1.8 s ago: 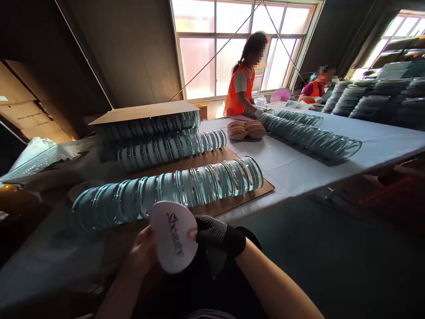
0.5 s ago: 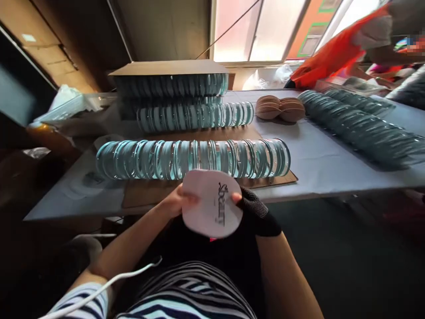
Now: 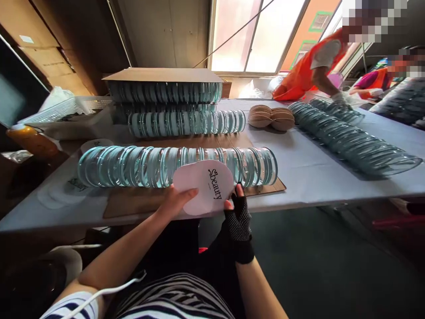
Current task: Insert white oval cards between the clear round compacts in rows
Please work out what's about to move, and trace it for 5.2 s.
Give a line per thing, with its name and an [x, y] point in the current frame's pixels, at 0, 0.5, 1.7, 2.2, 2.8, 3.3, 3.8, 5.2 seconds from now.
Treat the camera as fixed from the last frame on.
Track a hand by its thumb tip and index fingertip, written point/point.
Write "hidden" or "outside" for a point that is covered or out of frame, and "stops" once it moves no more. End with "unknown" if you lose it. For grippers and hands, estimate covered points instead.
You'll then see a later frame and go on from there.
stack of white oval cards: [203, 188] [236, 155] [271, 133] [271, 138] [256, 131] [250, 133] [249, 132] [224, 131]
white oval card: hidden hidden hidden hidden [271, 200] [254, 175] hidden hidden
left hand: [197, 190]/[194, 183] [234, 156]/[227, 148] [266, 132]/[265, 128] [268, 139]/[263, 133] [252, 129]/[249, 125] [245, 132]/[242, 129] [243, 132]/[239, 128] [220, 133]/[215, 127]

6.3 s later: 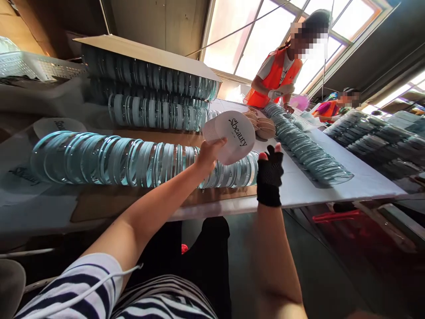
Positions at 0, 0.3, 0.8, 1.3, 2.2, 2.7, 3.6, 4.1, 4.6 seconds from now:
stack of white oval cards: [230, 136] [223, 142] [205, 126] [203, 126] [203, 128] [193, 136] [183, 121] [181, 122] [190, 123]
white oval card: hidden [236, 142] [221, 186] [212, 168] hidden hidden hidden hidden hidden
white oval card: hidden hidden hidden hidden hidden [208, 136] [196, 173] [193, 166] hidden
left hand: [228, 139]/[223, 135] [224, 148]/[220, 143] [200, 127]/[194, 121] [200, 129]/[195, 125] [202, 130]/[197, 128] [202, 141]/[198, 136] [177, 120]/[172, 116] [177, 123]/[172, 117] [190, 126]/[186, 123]
right hand: [260, 158]/[268, 148] [247, 158]/[250, 153] [230, 198]/[232, 190] [215, 180]/[218, 176] [207, 184]/[200, 181] [221, 150]/[226, 139] [200, 184]/[204, 175] [194, 172]/[195, 174] [207, 164]/[207, 171]

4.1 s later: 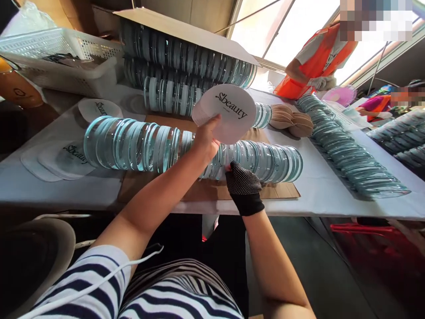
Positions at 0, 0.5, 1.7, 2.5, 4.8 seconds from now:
stack of white oval cards: [225, 113] [238, 115] [208, 113] [220, 115] [192, 126]
left hand: [222, 113]/[214, 106] [240, 118]/[231, 114] [206, 114]/[198, 105] [217, 118]/[209, 108] [199, 137]/[182, 115]
right hand: [230, 167]/[229, 170] [249, 161]/[245, 168] [227, 170]/[228, 168] [255, 134]/[270, 114] [238, 149]/[233, 142]

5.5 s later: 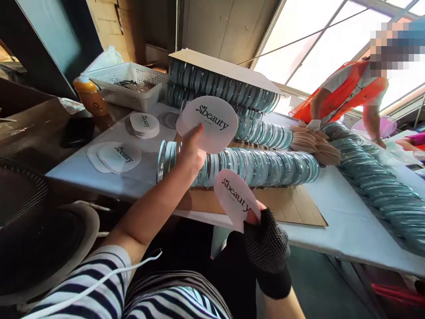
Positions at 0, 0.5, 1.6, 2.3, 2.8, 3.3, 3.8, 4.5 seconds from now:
stack of white oval cards: [209, 124] [206, 126] [207, 125] [179, 117] [174, 114] hidden hidden [163, 109]
white oval card: [236, 198] [216, 174] hidden hidden hidden hidden hidden hidden
white oval card: hidden hidden [223, 127] [196, 165] hidden hidden hidden hidden
white oval card: hidden hidden hidden hidden hidden hidden [221, 189] [173, 169]
left hand: [203, 120]/[197, 111] [200, 124]/[195, 118] [210, 132]/[207, 125] [174, 114]/[172, 107] [168, 118]/[168, 108] unknown
right hand: [254, 211]/[251, 200] [223, 176]/[224, 176] [224, 149]/[229, 133] [196, 173]/[200, 168] [193, 180]/[188, 178] unknown

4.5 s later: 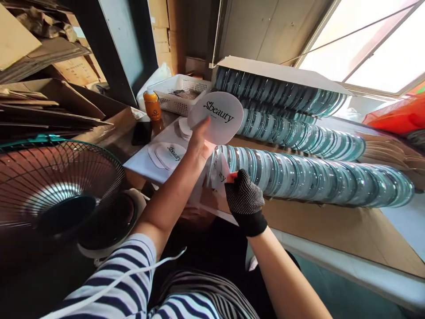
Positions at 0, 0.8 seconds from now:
left hand: [211, 117]/[210, 113] [198, 121]/[201, 115]
right hand: [231, 176]/[231, 177] [215, 184]/[211, 178]

